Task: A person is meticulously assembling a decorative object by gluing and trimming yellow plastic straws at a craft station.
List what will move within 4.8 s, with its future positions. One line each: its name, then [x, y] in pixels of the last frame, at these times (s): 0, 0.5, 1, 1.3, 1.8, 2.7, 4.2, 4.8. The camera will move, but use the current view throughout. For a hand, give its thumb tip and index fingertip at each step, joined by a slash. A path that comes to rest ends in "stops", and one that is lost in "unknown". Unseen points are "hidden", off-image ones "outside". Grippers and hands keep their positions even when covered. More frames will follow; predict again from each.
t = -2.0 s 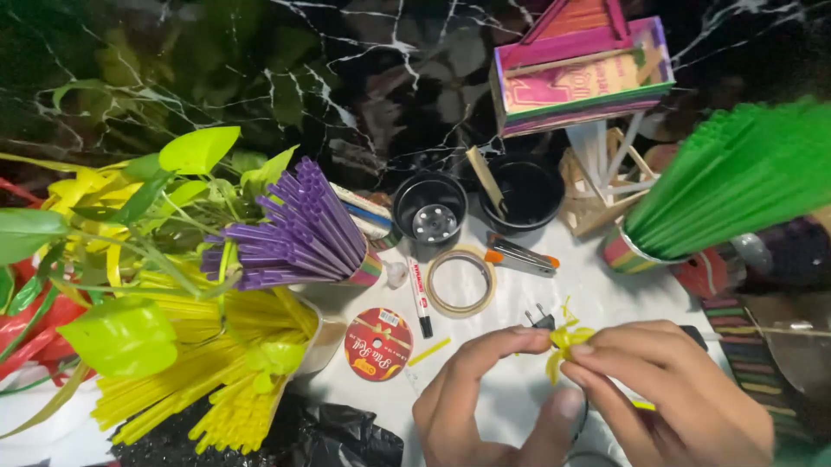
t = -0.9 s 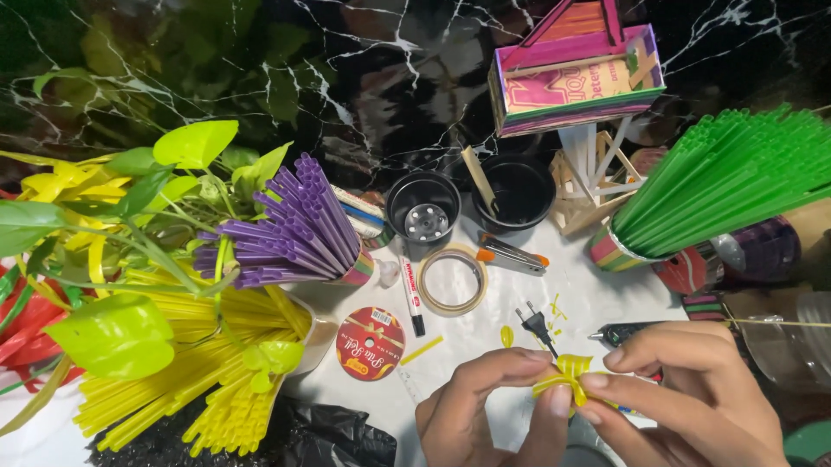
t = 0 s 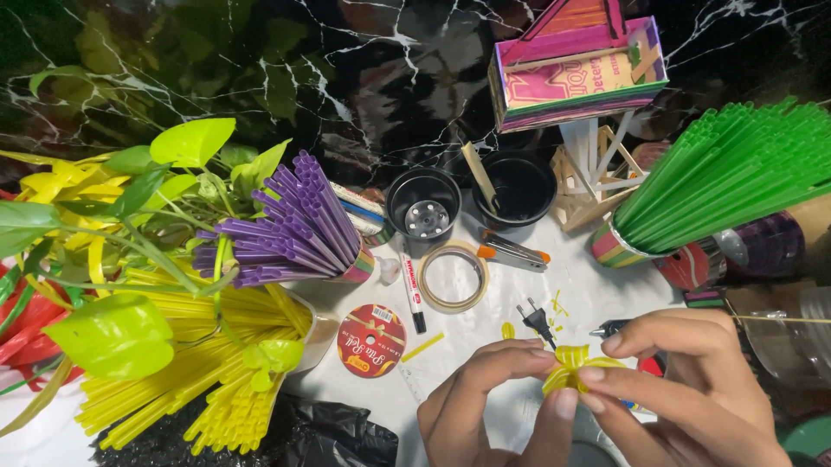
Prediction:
yellow straw flower: [571, 367] [570, 367] [573, 372] [573, 373] [574, 372] [607, 392] [622, 421] [611, 416]
left hand: [563, 377]/[550, 363] [561, 377]/[545, 360] [571, 381]/[548, 366] [572, 381]/[548, 366] [564, 378]/[541, 365] [591, 443]/[577, 428] [615, 431]/[598, 409] [609, 425]/[587, 397]
right hand: [579, 385]/[583, 369] [580, 385]/[582, 370] [588, 386]/[587, 374] [588, 387]/[584, 376] [582, 383]/[588, 375] [622, 399]/[621, 365] [611, 431]/[601, 404] [589, 412]/[587, 402]

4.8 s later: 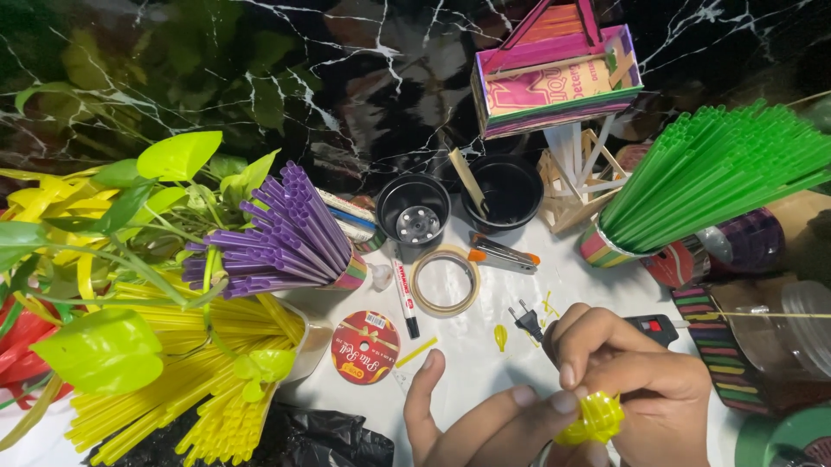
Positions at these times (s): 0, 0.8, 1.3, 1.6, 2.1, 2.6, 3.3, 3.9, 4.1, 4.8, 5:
yellow straw flower: [595, 418] [580, 410] [581, 412] [579, 409] [581, 412] [580, 412] [549, 338] [549, 348] [587, 348] [500, 368] [486, 371]
left hand: [592, 427]/[571, 400] [585, 418]/[558, 393] [585, 419]/[559, 395] [585, 418]/[556, 392] [587, 425]/[556, 401] [584, 420]/[557, 398] [547, 374]/[542, 342] [539, 373]/[530, 349] [481, 375]/[467, 350] [495, 393]/[485, 371] [491, 381]/[479, 359]
right hand: [573, 414]/[571, 404] [575, 406]/[568, 400] [580, 410]/[569, 402] [578, 405]/[568, 397] [578, 409]/[570, 397] [574, 409]/[569, 398] [557, 342]/[561, 325] [562, 353]/[566, 336] [603, 343]/[601, 335] [501, 389]/[504, 385] [493, 373]/[498, 369]

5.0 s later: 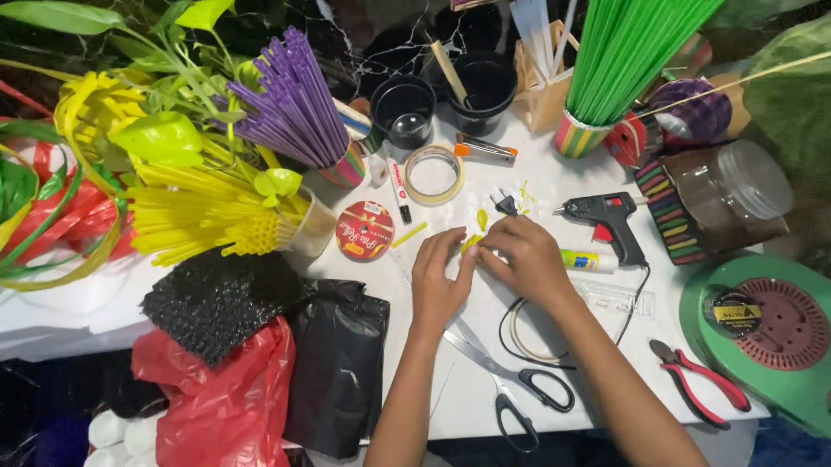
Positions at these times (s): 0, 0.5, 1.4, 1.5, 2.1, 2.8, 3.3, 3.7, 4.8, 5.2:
yellow straw flower: [471, 243] [465, 244] [447, 239] stops
small yellow straw petal: [482, 219] [482, 219] [482, 241] [482, 246] [482, 251] [510, 275] [497, 264] [490, 261] stops
left hand: [474, 246]/[464, 228] [463, 251]/[457, 235] [485, 254]/[483, 248] [484, 256]/[484, 251] [479, 261]/[480, 262] [496, 277]/[505, 288] [488, 266]/[490, 262] [474, 259]/[481, 261] stops
right hand: [478, 248]/[483, 245] [510, 226]/[507, 222] [491, 255]/[495, 220] [490, 259]/[501, 222] [494, 264]/[501, 240] [508, 283]/[506, 271] [497, 270]/[502, 265] [496, 268]/[494, 266] [491, 265]/[490, 262] [499, 263]/[489, 268]

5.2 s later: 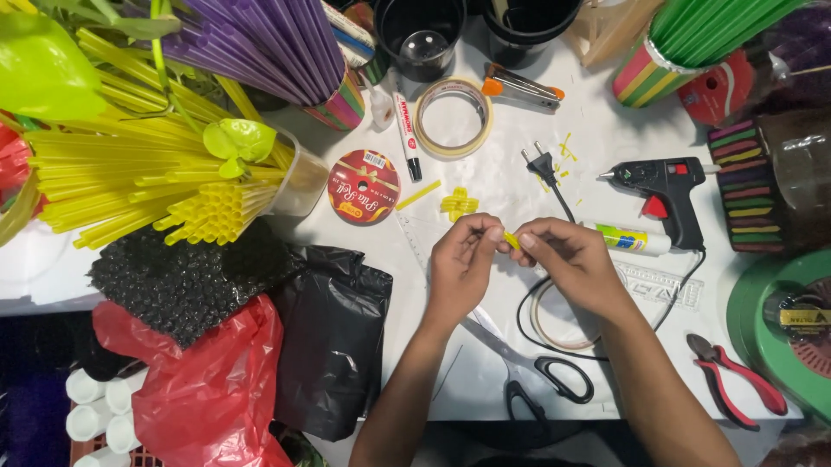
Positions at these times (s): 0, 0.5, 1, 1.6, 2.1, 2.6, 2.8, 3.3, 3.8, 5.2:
small yellow straw petal: [510, 240] [513, 243] [511, 244] [508, 240] [510, 244] [513, 249] stops
left hand: [494, 231]/[501, 230] [499, 233]/[508, 236] [491, 229]/[499, 235] [489, 225]/[498, 233] [510, 238]/[515, 245] [494, 230]/[502, 236] [496, 237]/[502, 245] [501, 239]/[508, 241] stops
right hand: [523, 239]/[510, 243] [522, 249]/[511, 253] [526, 244]/[516, 256] [520, 246]/[517, 253] [519, 245]/[512, 252] [535, 239]/[519, 254] [532, 250]/[513, 259] [518, 259]/[513, 266] [519, 250]/[515, 264] [518, 253]/[507, 255]

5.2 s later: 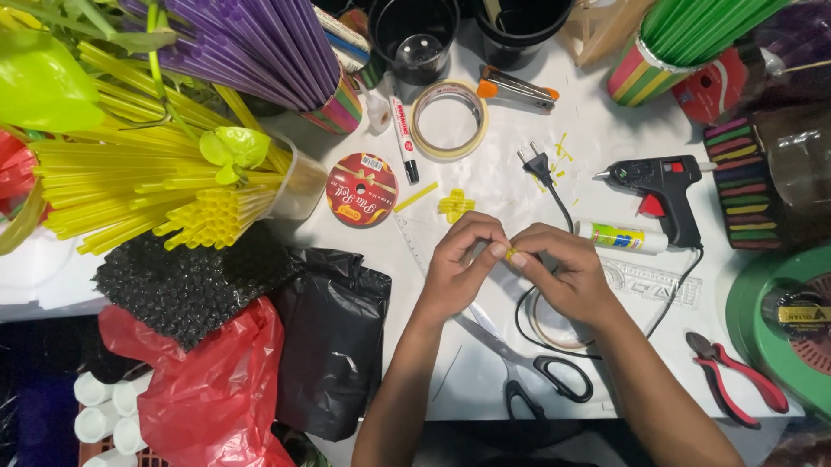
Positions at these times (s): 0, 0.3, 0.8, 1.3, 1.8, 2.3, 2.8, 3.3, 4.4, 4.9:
small yellow straw petal: [510, 254] [510, 251] [512, 257] [510, 248] [509, 245] [511, 251] [514, 259] [511, 258] [523, 252] [533, 281]
left hand: [501, 242]/[507, 245] [498, 238]/[504, 244] [496, 238]/[502, 244] [495, 235]/[499, 233] [504, 239]/[499, 227] [504, 237]/[508, 234] [507, 247]/[507, 243] [504, 245]/[506, 244] [521, 270]/[512, 234] [523, 295]/[529, 294]
right hand: [513, 253]/[503, 255] [513, 254]/[502, 255] [522, 256]/[514, 275] [516, 253]/[511, 263] [513, 244]/[511, 264] [518, 236]/[519, 242] [518, 243]/[515, 249] [517, 241]/[513, 242] [529, 225]/[525, 246] [530, 243]/[528, 274]

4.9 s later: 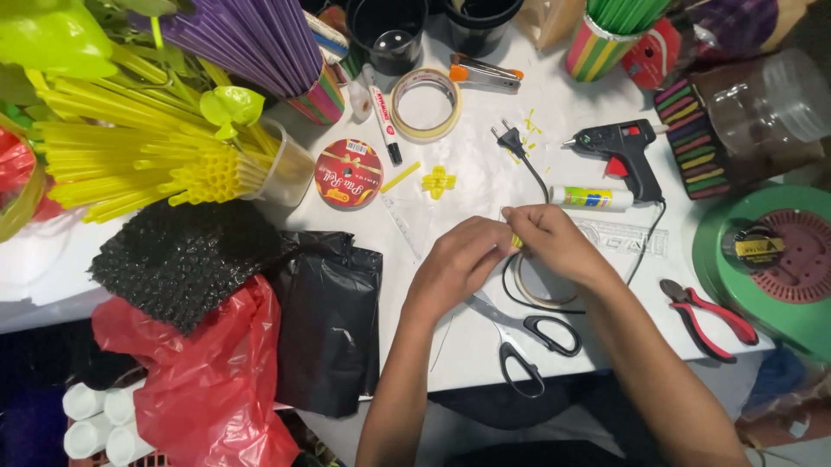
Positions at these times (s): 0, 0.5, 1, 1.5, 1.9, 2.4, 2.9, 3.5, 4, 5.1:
small yellow straw petal: [517, 241] [522, 210] [531, 161] [534, 132] [521, 120] [539, 135] [534, 108] [519, 67] [524, 81] [528, 94]
left hand: [508, 250]/[514, 246] [505, 235]/[520, 230] [553, 168]/[533, 133] [527, 77]/[519, 88] [519, 127]/[473, 110] [523, 117]/[466, 113] [521, 90]/[541, 69] [492, 52]/[510, 57] [503, 72]/[509, 67] [521, 95]/[510, 90]
right hand: [512, 211]/[512, 241] [492, 212]/[513, 237] [510, 123]/[539, 161] [522, 112]/[542, 161] [564, 91]/[554, 108] [559, 186]/[526, 124] [535, 156]/[523, 111] [544, 88]/[537, 101] [549, 85]/[530, 89] [533, 91]/[535, 134]

